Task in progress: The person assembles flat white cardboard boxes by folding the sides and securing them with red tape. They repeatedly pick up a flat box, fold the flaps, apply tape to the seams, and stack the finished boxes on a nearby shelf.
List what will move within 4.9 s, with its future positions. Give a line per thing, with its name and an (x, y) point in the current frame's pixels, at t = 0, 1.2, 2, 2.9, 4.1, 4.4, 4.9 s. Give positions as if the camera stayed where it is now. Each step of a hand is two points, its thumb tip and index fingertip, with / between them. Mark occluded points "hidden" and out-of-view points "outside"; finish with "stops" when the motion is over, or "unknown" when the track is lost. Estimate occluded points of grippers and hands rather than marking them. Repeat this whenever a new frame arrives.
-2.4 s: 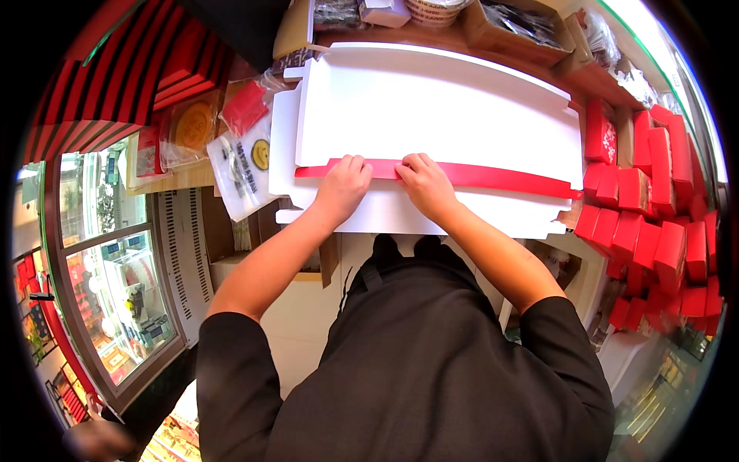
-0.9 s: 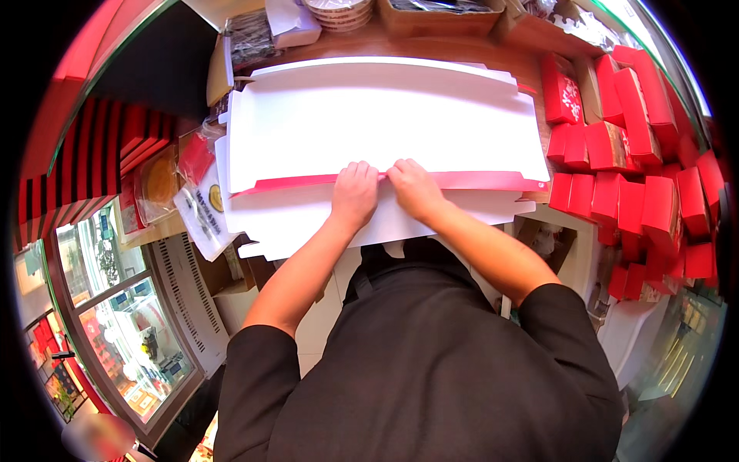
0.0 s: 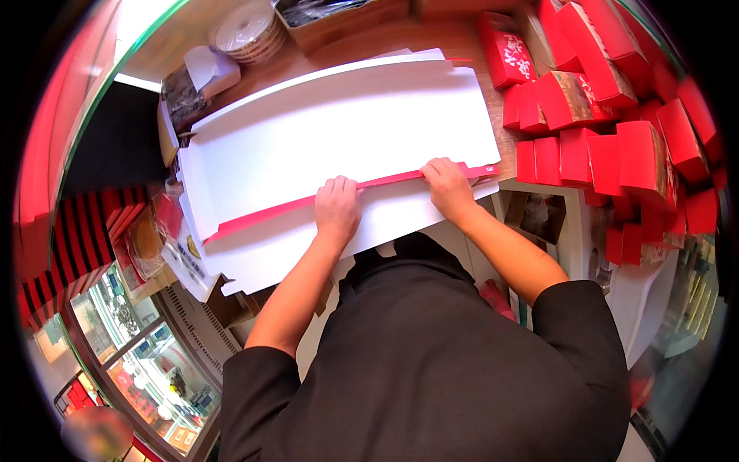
white cardboard box blank with red flaps: (341, 139) (336, 134) (305, 150) (300, 149) (333, 144) (341, 142) (340, 141)
left hand: (361, 193)/(354, 191) (353, 193)/(340, 193) (273, 235)/(259, 239) (266, 212)/(254, 209) (327, 209)/(318, 206) (324, 209)/(317, 206) (348, 203)/(330, 183)
right hand: (431, 180)/(426, 175) (443, 167)/(451, 164) (361, 186)/(369, 182) (296, 210)/(304, 202) (386, 189)/(385, 186) (409, 183)/(413, 178) (409, 176)/(422, 173)

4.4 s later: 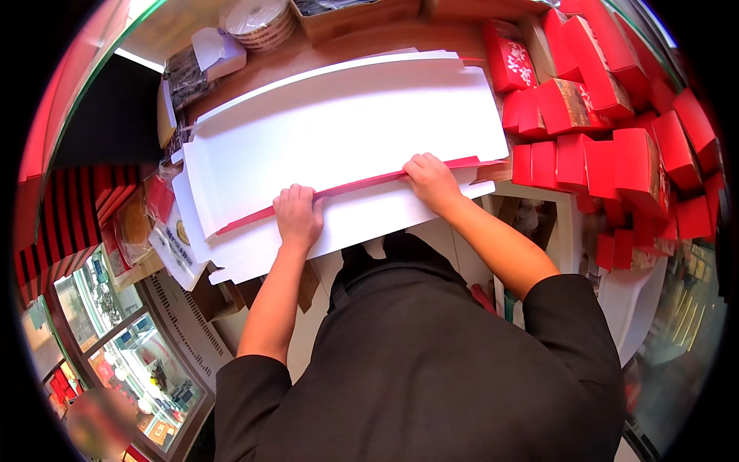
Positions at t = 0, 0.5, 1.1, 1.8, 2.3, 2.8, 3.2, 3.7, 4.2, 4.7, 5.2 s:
white cardboard box blank with red flaps: (342, 134) (342, 133) (354, 132) (351, 129) (344, 135) (328, 140) (313, 140) (320, 139) stops
left hand: (320, 200)/(313, 196) (345, 196)/(329, 174) (393, 179)/(384, 174) (402, 173)/(383, 141) (399, 173)/(380, 142) (334, 188)/(312, 158) (273, 214)/(258, 217) (273, 214)/(254, 216) (273, 198)/(241, 178) unknown
right hand: (407, 179)/(411, 175) (408, 172)/(421, 170) (436, 172)/(448, 164) (423, 163)/(440, 128) (431, 142)/(456, 115) (447, 141)/(466, 114) unknown

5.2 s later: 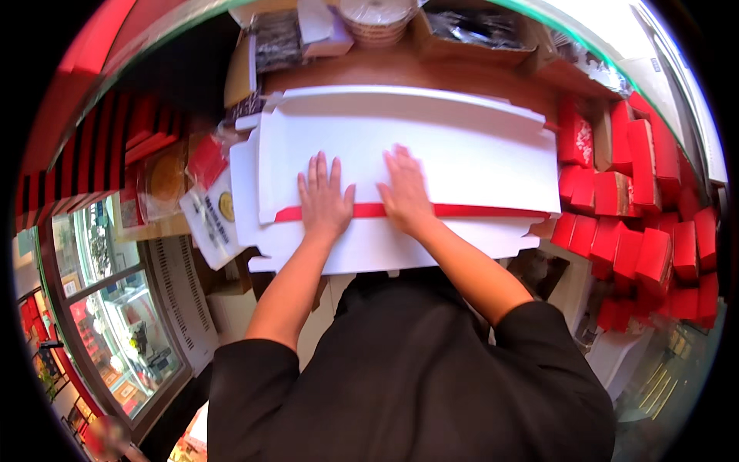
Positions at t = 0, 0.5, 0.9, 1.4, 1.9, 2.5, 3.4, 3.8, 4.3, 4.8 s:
white cardboard box blank with red flaps: (406, 154) (416, 156) (411, 154) (422, 154) (406, 132) (373, 159) (371, 156) (370, 151) stops
left hand: (350, 188)/(335, 160) (339, 190)/(325, 161) (330, 183)/(317, 160) (398, 237)/(399, 222) (334, 165)/(320, 146) (411, 287)/(413, 267) (385, 249)/(383, 249) (367, 246)/(364, 245) (380, 256)/(380, 251) (372, 259)/(373, 251)
right hand: (388, 186)/(396, 155) (487, 177)/(510, 154) (529, 153)/(548, 148) (585, 170)/(578, 163) (508, 235)/(507, 231) (433, 276)/(427, 273) (428, 223)/(425, 221) (429, 218)/(432, 214) (422, 240)/(420, 236) (422, 243)/(417, 236)

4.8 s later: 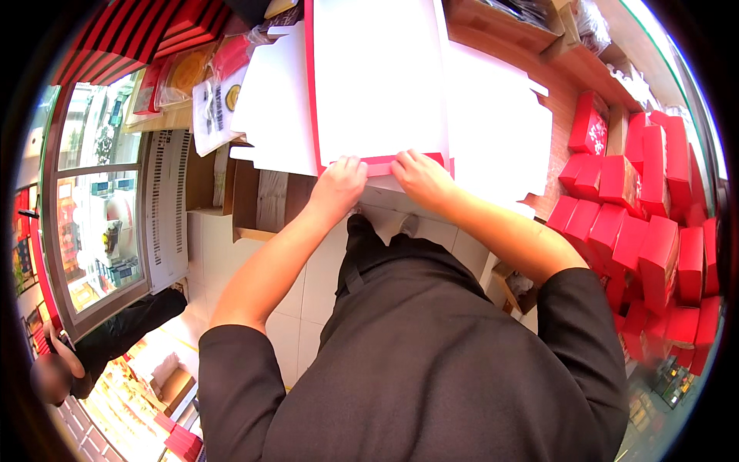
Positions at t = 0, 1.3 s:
left hand: (354, 182)/(357, 172) (366, 150)/(357, 159)
right hand: (411, 180)/(407, 171) (406, 147)/(417, 155)

